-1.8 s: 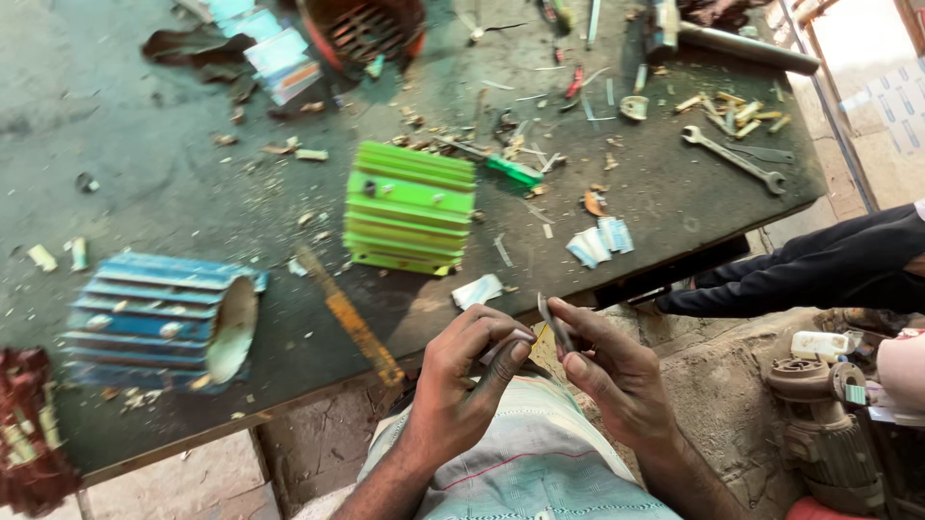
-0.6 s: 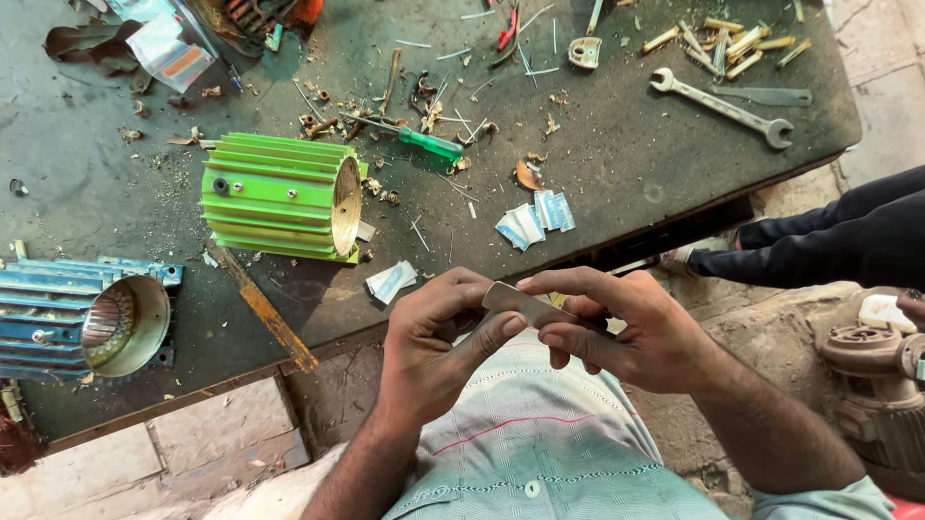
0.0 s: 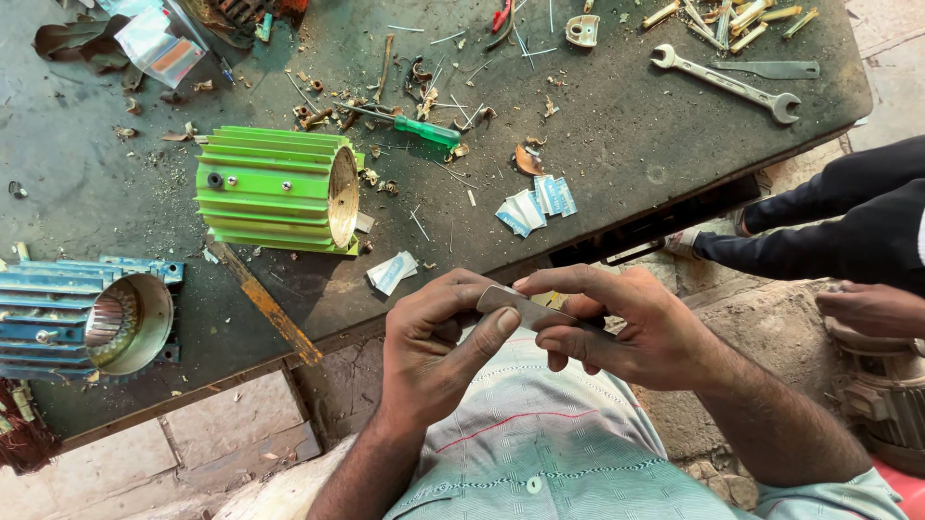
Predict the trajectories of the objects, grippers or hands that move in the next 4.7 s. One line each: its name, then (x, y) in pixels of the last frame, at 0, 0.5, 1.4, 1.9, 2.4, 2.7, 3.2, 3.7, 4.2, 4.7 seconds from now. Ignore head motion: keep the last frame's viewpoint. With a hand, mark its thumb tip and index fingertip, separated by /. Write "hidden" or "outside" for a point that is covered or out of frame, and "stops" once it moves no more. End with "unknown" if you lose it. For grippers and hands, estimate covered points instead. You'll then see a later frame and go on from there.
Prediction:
flat steel strip: (535, 313) (536, 323) (515, 327) (603, 252) (618, 267) (622, 294) (638, 273) (559, 302) (559, 304) (629, 262)
white and blue insulation paper piece: hidden (495, 303) (496, 321) (532, 297) (543, 309) (555, 307) (565, 329) (550, 315) (561, 351) (536, 302)
left hand: (507, 320)/(514, 303) (508, 323)/(513, 307) (519, 355)/(517, 341) (522, 306)/(513, 290) (533, 315)/(531, 303) (550, 317)/(546, 302) (554, 322)/(551, 313) (547, 322)/(535, 314) (547, 343)/(540, 340) (528, 299)/(533, 287)
right hand: (548, 344)/(522, 283) (548, 360)/(512, 279) (558, 365)/(523, 303) (567, 291)/(545, 290) (557, 312)/(555, 301) (559, 309)/(568, 304) (610, 321)/(587, 276) (567, 319)/(553, 308) (581, 325)/(561, 338) (588, 297)/(577, 283)

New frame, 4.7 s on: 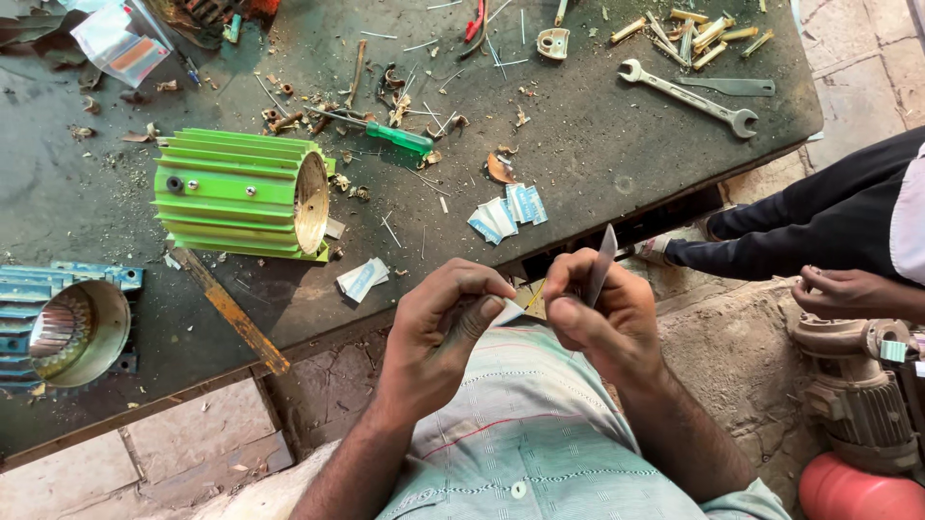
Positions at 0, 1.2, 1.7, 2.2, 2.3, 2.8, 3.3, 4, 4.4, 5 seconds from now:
flat steel strip: (600, 269) (544, 317) (574, 377) (551, 261) (559, 240) (558, 244) (536, 283) (519, 283) (494, 295) (484, 330)
white and blue insulation paper piece: (506, 311) (527, 287) (539, 307) (511, 267) (512, 246) (496, 215) (496, 215) (496, 215) (496, 215) hidden
white and blue insulation paper piece: hidden hidden hidden hidden hidden (355, 287) (399, 267) (459, 278) (451, 306) hidden
left hand: (499, 306)/(505, 294) (522, 314)/(505, 330) (539, 342)/(528, 349) (503, 305)/(493, 307) (451, 285)/(442, 286) (364, 297)/(347, 276) (396, 277)/(416, 266) (460, 293)/(466, 283) (468, 316)/(464, 297) (428, 313)/(429, 303)
right hand: (560, 305)/(549, 290) (532, 326)/(519, 265) (554, 325)/(504, 322) (530, 285)/(528, 244) (531, 258)/(531, 218) (533, 241)/(530, 214) (528, 275)/(514, 241) (530, 305)/(507, 253) (500, 315)/(480, 267) (568, 293)/(585, 254)

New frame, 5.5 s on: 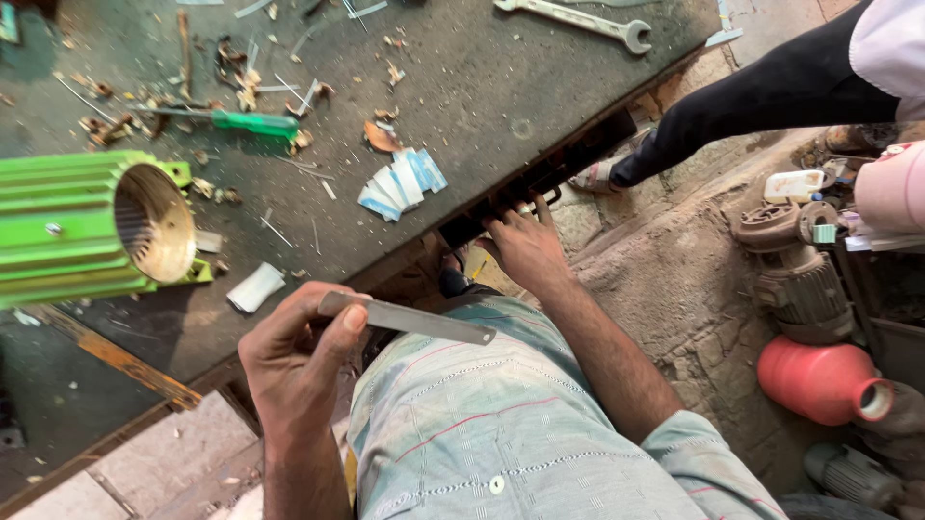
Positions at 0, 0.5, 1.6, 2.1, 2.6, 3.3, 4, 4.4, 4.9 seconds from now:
flat steel strip: (408, 319) (436, 335) (357, 464) (342, 439) (337, 425) (328, 423) (319, 380) (337, 253) (239, 368)
white and blue insulation paper piece: hidden hidden hidden hidden hidden hidden hidden (252, 329) (189, 363)
metal tool drawer: (538, 185) (554, 223) (447, 268) stops
red and black handled pliers: hidden (543, 184) (590, 237) (436, 165) (215, 113) (289, 55) outside outside hidden
left hand: (358, 313)/(357, 304) (386, 333)/(382, 324) (305, 477)/(302, 470) (293, 448)/(291, 442) (287, 427)/(291, 423) (276, 432)/(276, 425) (265, 397)/(268, 389) (268, 343)/(266, 330) (211, 400)/(219, 379)
right hand: (478, 244)/(489, 226) (523, 302)/(525, 298) (585, 194)/(585, 188) (484, 147)/(467, 126) (391, 292)/(378, 255) (389, 104)/(400, 49) (280, 214)/(229, 232) (354, 275)/(330, 255) (275, 382)/(224, 340)

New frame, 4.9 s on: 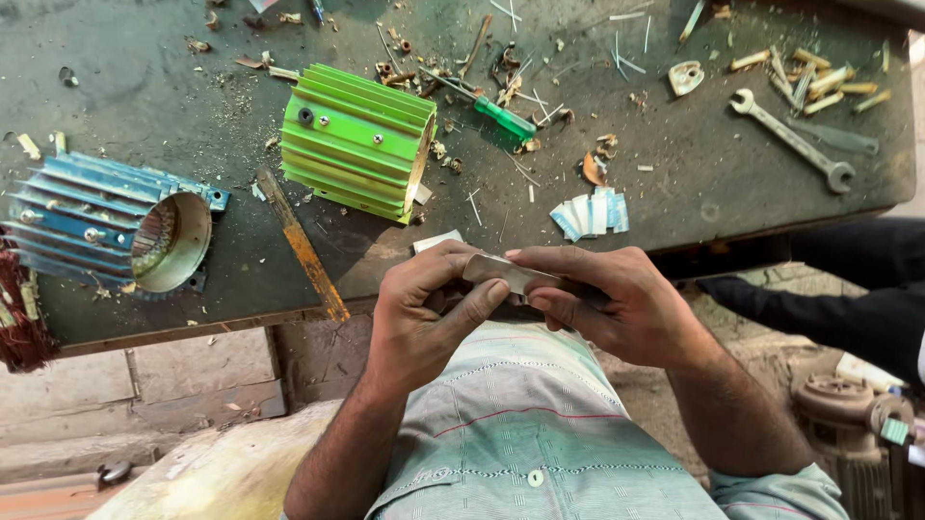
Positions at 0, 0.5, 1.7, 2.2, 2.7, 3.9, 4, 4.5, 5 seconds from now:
flat steel strip: (523, 280) (521, 292) (551, 346) (616, 246) (625, 283) (618, 324) (619, 321) (643, 298) (641, 295)
white and blue insulation paper piece: (491, 260) (494, 270) hidden (525, 319) (537, 328) (551, 336) (549, 337) (558, 319) (561, 311)
left hand: (501, 293)/(502, 281) (494, 297)/(499, 287) (515, 332)/(521, 331) (519, 318)/(524, 298) (529, 334)/(524, 321) (550, 351)/(545, 339) (553, 355)/(544, 341) (549, 311)/(543, 272) (563, 326)/(553, 311)
right hand: (539, 303)/(518, 254) (533, 316)/(514, 260) (557, 388)/(519, 303) (601, 287)/(577, 253) (557, 329)/(548, 316) (565, 336)/(570, 333) (566, 336)/(569, 335) (580, 316)/(580, 308) (576, 313)/(577, 303)

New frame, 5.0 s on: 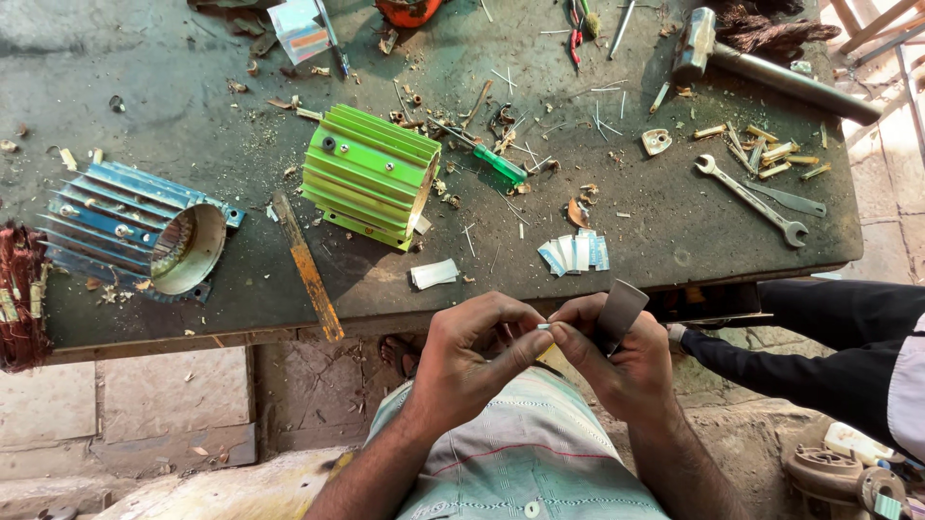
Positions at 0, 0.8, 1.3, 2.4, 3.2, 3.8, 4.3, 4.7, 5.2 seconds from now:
flat steel strip: (617, 316) (604, 285) (526, 302) (542, 343) (544, 351) (571, 330) (558, 333) (533, 339) (537, 393)
white and blue insulation paper piece: (543, 328) (528, 325) (523, 322) (538, 393) (471, 344) (508, 337) (500, 319) (508, 327) (507, 362)
left hand: (545, 338)/(536, 326) (520, 313)/(520, 311) (512, 325)/(510, 317) (520, 370)/(519, 369) (502, 347)/(486, 300) (526, 369)/(510, 361) (513, 344)/(507, 346) (521, 347)/(512, 354) (528, 394)/(518, 400)
right hand: (558, 333)/(559, 325) (587, 311)/(568, 300) (553, 308)/(526, 310) (566, 361)/(547, 376) (504, 368)/(517, 364) (532, 356)/(534, 355) (551, 333)/(523, 297) (533, 353)/(528, 289) (533, 381)/(501, 337)

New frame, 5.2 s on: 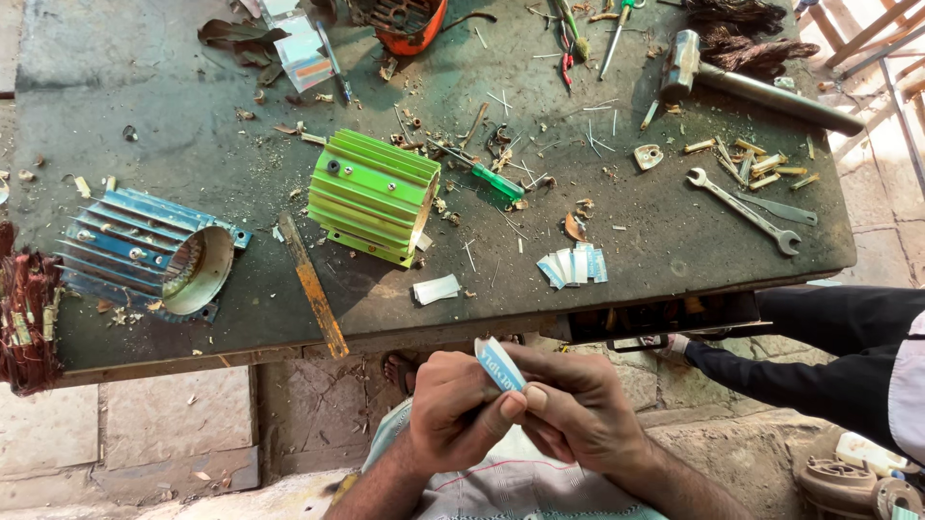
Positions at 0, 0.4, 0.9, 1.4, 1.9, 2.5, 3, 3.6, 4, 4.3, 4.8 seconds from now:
flat steel strip: (532, 397) (554, 440) (545, 361) (573, 322) (589, 323) (576, 324) (528, 339) (529, 348) (528, 352) (528, 353) (534, 364)
white and blue insulation paper piece: (502, 367) (496, 370) (491, 352) (509, 335) (524, 325) (504, 304) (502, 315) (504, 328) (509, 332) (493, 330) hidden
left hand: (521, 396)/(512, 402) (509, 402)/(495, 418) (508, 380)/(496, 395) (518, 361)/(510, 367) (531, 337)/(532, 312) (510, 322)/(507, 309) (503, 346)/(505, 331) (503, 350)/(507, 339) stops
right hand: (528, 385)/(496, 343) (536, 369)/(487, 362) (545, 350)/(519, 303) (536, 355)/(541, 311) (544, 348)/(558, 304) (583, 333)/(564, 291) (537, 357)/(518, 312) (539, 367)/(520, 323) (548, 385)/(501, 311) (548, 385)/(501, 311) (539, 412)/(500, 315)

